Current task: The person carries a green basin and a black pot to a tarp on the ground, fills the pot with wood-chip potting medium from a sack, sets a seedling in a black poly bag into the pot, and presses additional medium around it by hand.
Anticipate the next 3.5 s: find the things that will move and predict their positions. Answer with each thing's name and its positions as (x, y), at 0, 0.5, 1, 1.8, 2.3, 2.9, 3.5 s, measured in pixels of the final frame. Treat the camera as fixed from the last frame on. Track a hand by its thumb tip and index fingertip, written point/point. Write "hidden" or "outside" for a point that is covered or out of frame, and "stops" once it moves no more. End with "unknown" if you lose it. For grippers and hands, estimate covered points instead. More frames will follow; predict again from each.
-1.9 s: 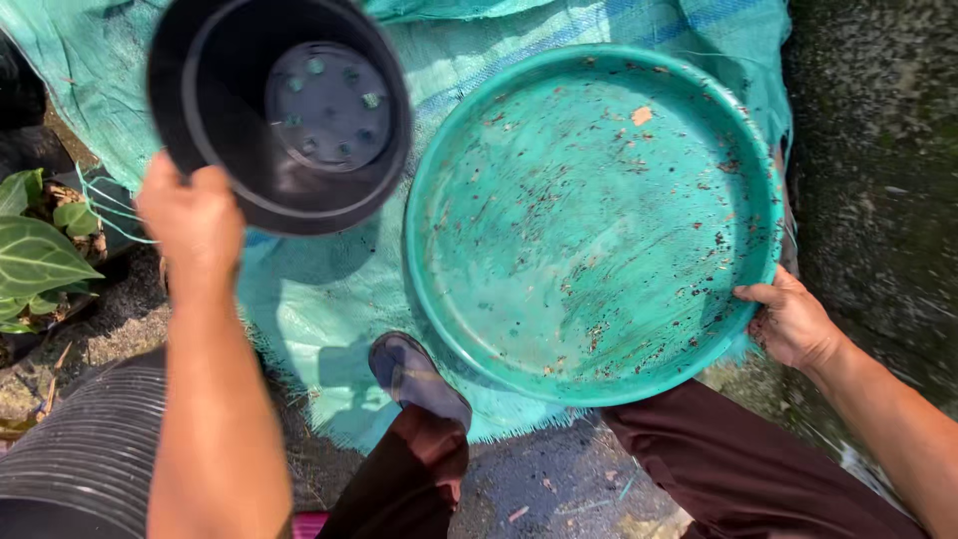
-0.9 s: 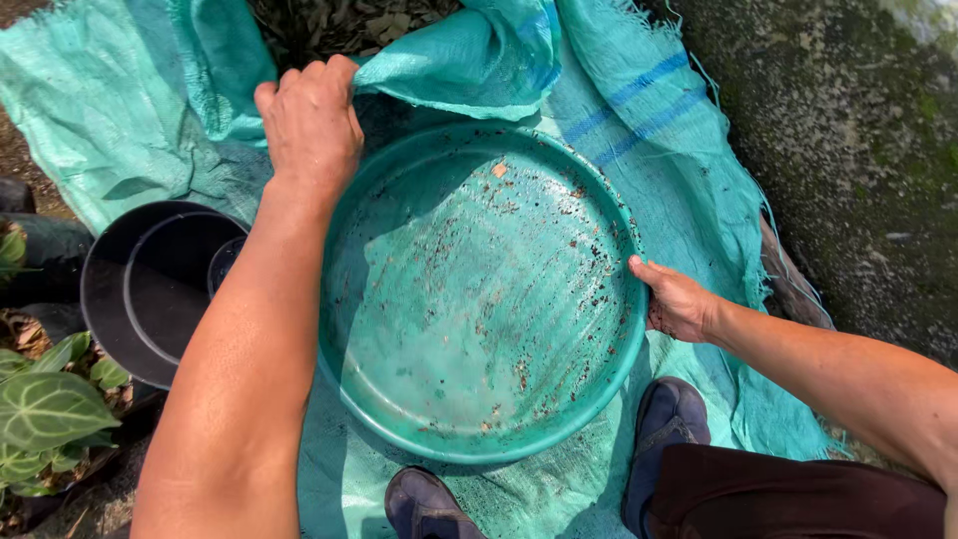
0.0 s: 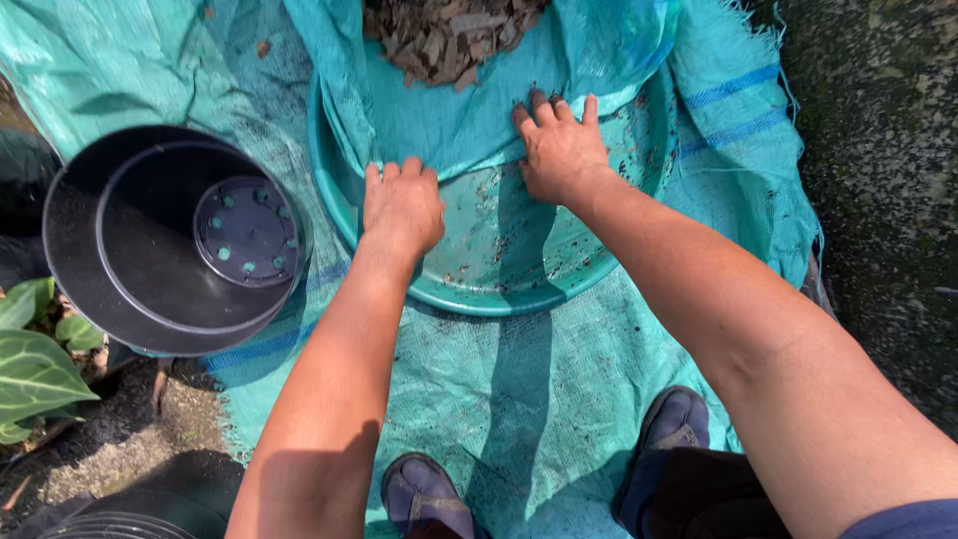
black plastic plant pot: (177, 240) (177, 240) (177, 240) (192, 302) (212, 283) (543, 231) (535, 236)
teal woven sack of potting medium: (472, 60) (481, 53) (498, 68) (496, 42) stops
left hand: (438, 210)/(428, 187) (475, 227)/(480, 180) (391, 263)/(378, 260) (366, 260)/(368, 222) (268, 309)/(168, 228) (540, 349)/(553, 302) (433, 228)/(431, 181)
right hand: (522, 169)/(513, 98) (515, 339)/(503, 308) (490, 181)/(478, 168) (432, 148)/(408, 89) (399, 103)/(405, 96) outside/(475, 1) unknown

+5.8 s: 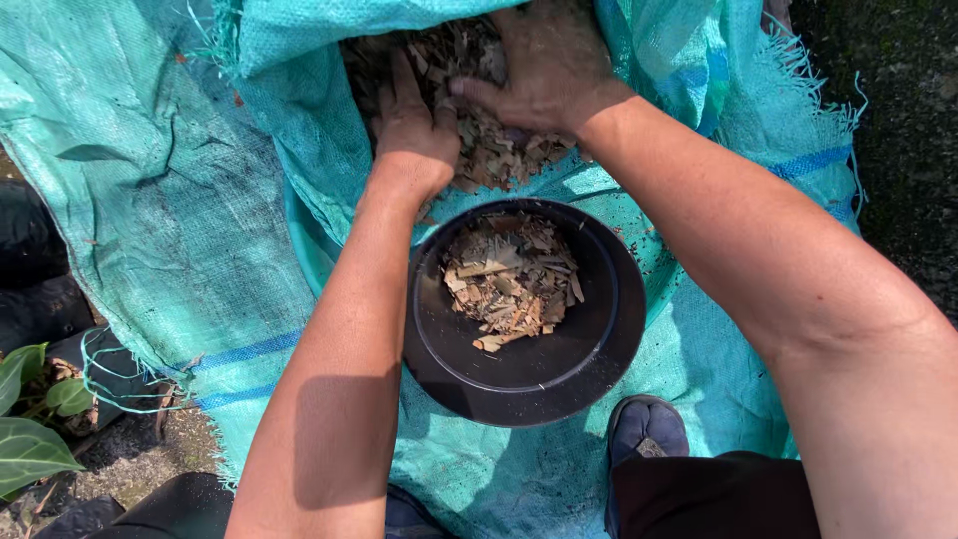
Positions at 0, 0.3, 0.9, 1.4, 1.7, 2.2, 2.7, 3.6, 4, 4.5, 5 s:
black plastic plant pot: (524, 310) (524, 310) (524, 310) (529, 279) (513, 286) (510, 293) (506, 295) (505, 296) (506, 293) (484, 304) (484, 308)
left hand: (447, 107)/(385, 38) (455, 102)/(429, 37) (467, 296)/(459, 217) (427, 274)/(416, 194) (410, 254)/(414, 173) (410, 255)/(420, 183) (407, 254)/(416, 182) (410, 293)/(381, 214) (413, 274)/(394, 192) (409, 244)/(392, 166) (494, 301)/(496, 244)
right hand: (463, 101)/outside (452, 101)/(452, 10) (491, 268)/(490, 150) (526, 306)/(486, 247) (507, 323)/(464, 263) (440, 89)/outside (480, 119)/(451, 76) (537, 318)/(477, 275) (532, 313)/(482, 267) (491, 313)/(455, 279) (542, 271)/(542, 261)

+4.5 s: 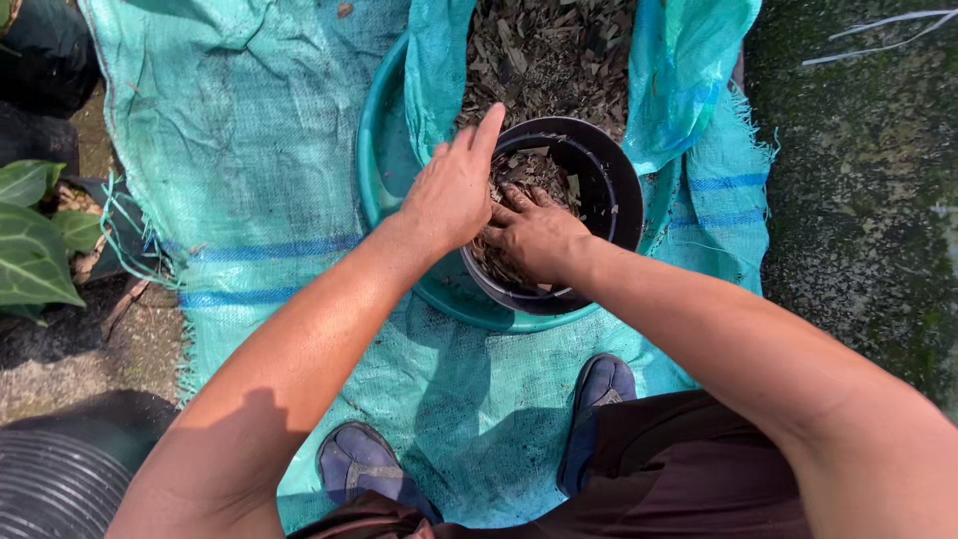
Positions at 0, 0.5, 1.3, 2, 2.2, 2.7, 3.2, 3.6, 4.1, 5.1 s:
left hand: (481, 172)/(496, 104) (508, 254)/(515, 210) (494, 253)/(516, 215) (486, 228)/(483, 187) (482, 252)/(467, 240) (481, 254)/(475, 227) (491, 216)/(506, 179) (455, 177)/(469, 135) (348, 156)/(345, 162) (17, 252)/(70, 255)
right hand: (509, 259)/(480, 229) (545, 240)/(544, 234) (546, 268)/(540, 257) (526, 231)/(516, 198) (527, 236)/(528, 233) (518, 236)/(496, 197) (529, 237)/(493, 200) (515, 270)/(477, 249) (517, 243)/(487, 222) (542, 249)/(537, 245)

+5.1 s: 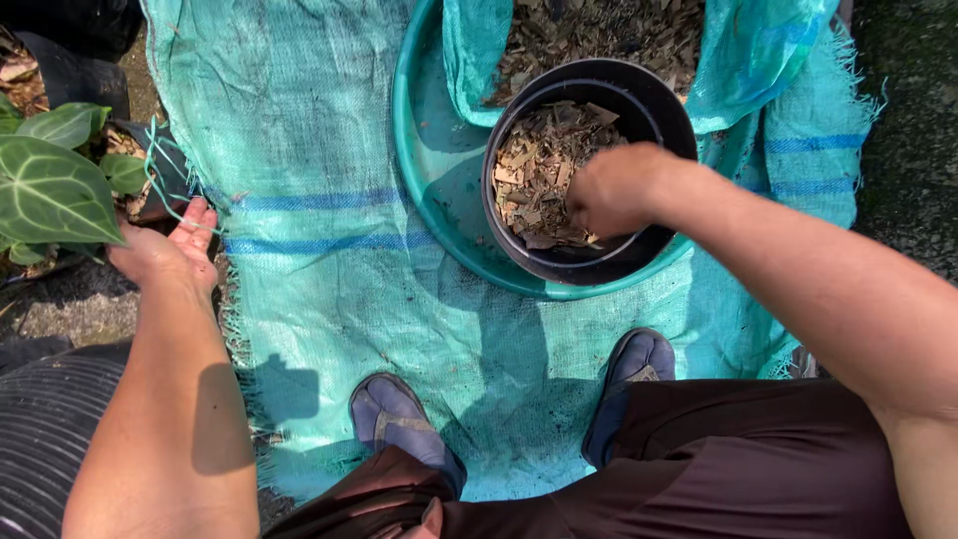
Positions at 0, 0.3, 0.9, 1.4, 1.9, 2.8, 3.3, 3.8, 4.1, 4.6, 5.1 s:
seedling in black poly bag: (97, 180) (100, 181) (16, 160) (378, 138) (545, 198) (519, 115) (481, 76) (437, 131) (418, 173) (437, 76) (526, 39)
left hand: (81, 202)/(130, 206) (85, 200)/(118, 202) outside (255, 182)/(265, 136) (480, 204)/(484, 183) (380, 127)/(413, 65) (363, 73)/(395, 28) (295, 145)/(310, 92) (291, 149)/(305, 129) (265, 61)/(295, 22) outside
right hand: (584, 220)/(578, 215) (566, 238)/(556, 231) (566, 159)/(553, 149) (600, 128)/(583, 123) (638, 125)/(619, 120) (524, 239)/(530, 232) (555, 218)/(554, 197) (605, 18)/outside (591, 53)/outside (654, 31)/outside (546, 225)/(542, 161)

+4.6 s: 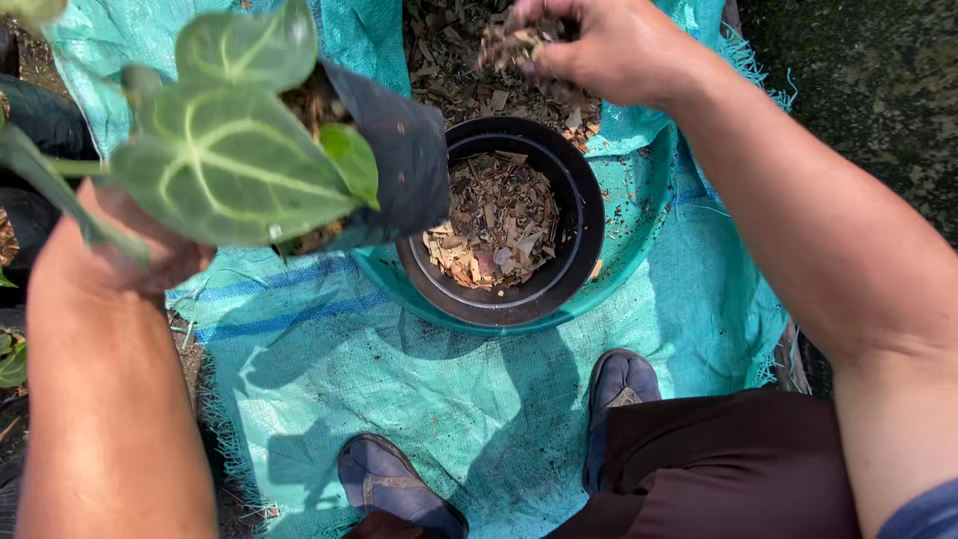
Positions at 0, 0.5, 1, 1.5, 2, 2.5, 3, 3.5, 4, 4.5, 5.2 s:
seedling in black poly bag: (322, 157) (379, 112) (382, 138) (421, 159) (422, 156) (484, 145) (474, 48) (458, 64) (402, 58) (388, 57) (425, 30)
left hand: (173, 174)/(204, 133) (252, 99)/(295, 71) (288, 86)/(328, 55) (353, 124)/(391, 103) (354, 110)/(395, 85) (384, 71)/(435, 70) (465, 153)/(405, 16) (465, 164)/(428, 36) (358, 164)/(364, 22) (338, 151)/(347, 19) (383, 130)/outside
right hand: (532, 72)/(520, 40) (490, 261)/(475, 202) (512, 249)/(489, 199) (479, 257)/(439, 210) (522, 244)/(522, 206) (592, 133)/(534, 100) (587, 84)/(539, 25) (532, 99)/(554, 3) (510, 85)/outside (503, 83)/(496, 9) (549, 38)/outside

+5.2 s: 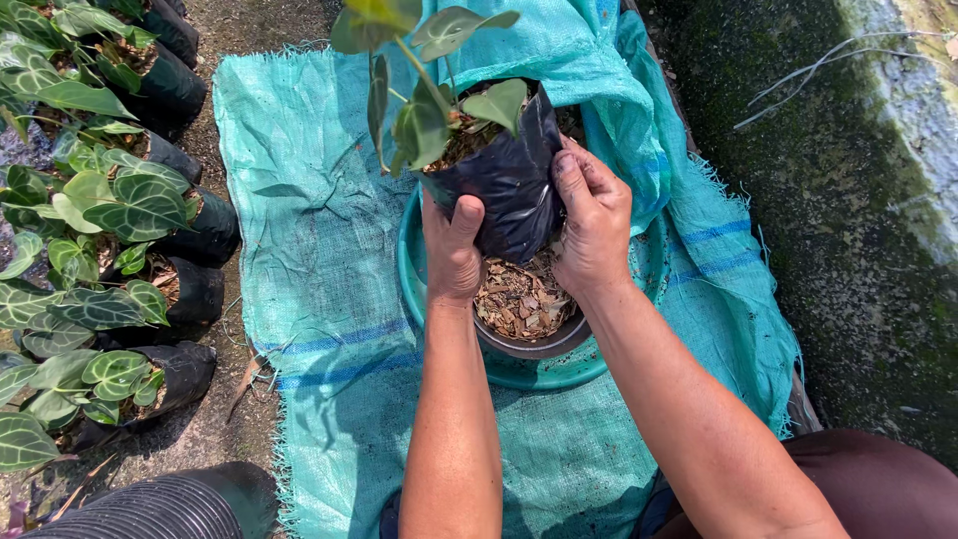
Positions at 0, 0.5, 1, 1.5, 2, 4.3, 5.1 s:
seedling in black poly bag: (491, 157) (492, 151) (458, 159) (450, 155) (462, 158) (414, 209) (488, 179)
left hand: (470, 202)/(447, 139) (478, 187)/(452, 131) (412, 188)/(418, 143) (383, 188)/(431, 148) (417, 196)/(445, 148) (747, 124)/(772, 91) (463, 160)/(413, 149)
right hand: (560, 159)/(547, 131) (584, 159)/(551, 128) (533, 181)/(524, 145) (534, 180)/(531, 170) (538, 171)/(539, 171) (472, 209)/(454, 199) (548, 189)/(527, 176)

